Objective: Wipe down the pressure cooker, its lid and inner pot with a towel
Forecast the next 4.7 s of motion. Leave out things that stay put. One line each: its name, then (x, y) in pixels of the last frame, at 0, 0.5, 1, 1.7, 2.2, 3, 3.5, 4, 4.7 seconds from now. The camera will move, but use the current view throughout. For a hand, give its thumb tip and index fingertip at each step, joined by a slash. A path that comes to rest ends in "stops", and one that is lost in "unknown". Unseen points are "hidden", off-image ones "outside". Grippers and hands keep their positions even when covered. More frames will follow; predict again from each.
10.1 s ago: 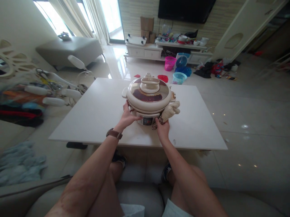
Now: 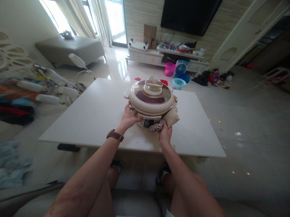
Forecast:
beige patterned towel: (168, 119) (167, 119) (170, 116) (169, 117) (172, 118) hidden hidden (173, 133) (159, 130)
cream pressure cooker with lid: (151, 104) (151, 104) (151, 104) (151, 104) (151, 104) (150, 104) (151, 106) (160, 109) (159, 101)
right hand: (165, 122)/(164, 119) (164, 120)/(164, 119) (165, 119)/(166, 116) (166, 118)/(166, 116) (172, 117)/(172, 115) unknown

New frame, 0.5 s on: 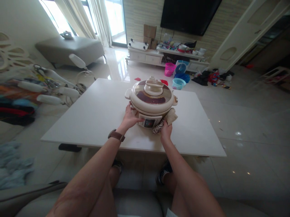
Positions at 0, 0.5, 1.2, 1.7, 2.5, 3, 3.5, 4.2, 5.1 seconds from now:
beige patterned towel: (167, 119) (171, 116) (169, 117) (173, 118) hidden hidden (173, 133) (160, 130) (151, 126)
cream pressure cooker with lid: (151, 104) (151, 104) (151, 104) (151, 104) (150, 104) (152, 106) (161, 109) (160, 101) (160, 101)
right hand: (165, 120)/(164, 119) (166, 119)/(166, 116) (167, 118)/(167, 116) (173, 117)/(172, 115) unknown

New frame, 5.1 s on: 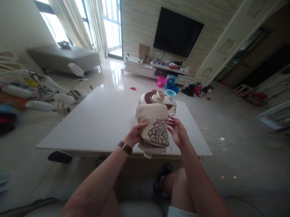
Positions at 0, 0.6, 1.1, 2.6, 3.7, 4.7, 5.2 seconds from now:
beige patterned towel: (153, 128) (144, 106) (149, 104) (148, 106) (143, 104) (143, 105) (149, 111)
left hand: (147, 124)/(152, 122) (147, 117)/(145, 110) (152, 114)/(153, 108) (150, 113)/(151, 106) (145, 113)/(143, 104) (145, 113)/(141, 104) (151, 120)/(152, 110)
right hand: (174, 118)/(171, 119) (172, 114)/(173, 117) (171, 112)/(169, 118) (165, 117)/(163, 125) (159, 117)/(158, 125) (156, 121)/(157, 125) (151, 125)/(153, 128)

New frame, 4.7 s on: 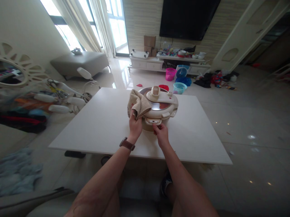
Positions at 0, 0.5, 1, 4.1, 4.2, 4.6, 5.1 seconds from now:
beige patterned towel: (138, 104) (144, 111) (146, 112) (144, 130) (138, 126) (149, 111) (134, 99)
left hand: (141, 114)/(136, 104) (148, 122)/(148, 111) (147, 124)/(153, 113) (138, 122)/(143, 120) (137, 121)/(141, 119) (155, 125)/(155, 117) (136, 107)/(134, 101)

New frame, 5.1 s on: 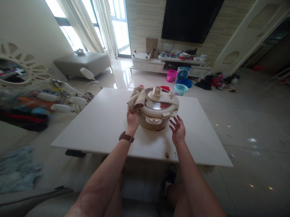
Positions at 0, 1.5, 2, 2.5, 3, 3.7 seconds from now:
beige patterned towel: (136, 99) (136, 100) (145, 106) (142, 105) (151, 113) (153, 117)
left hand: (138, 107)/(136, 102) (139, 109)/(137, 101) (150, 116)/(157, 108) (144, 115)/(146, 104) (156, 125)/(163, 115) (160, 131)/(165, 121)

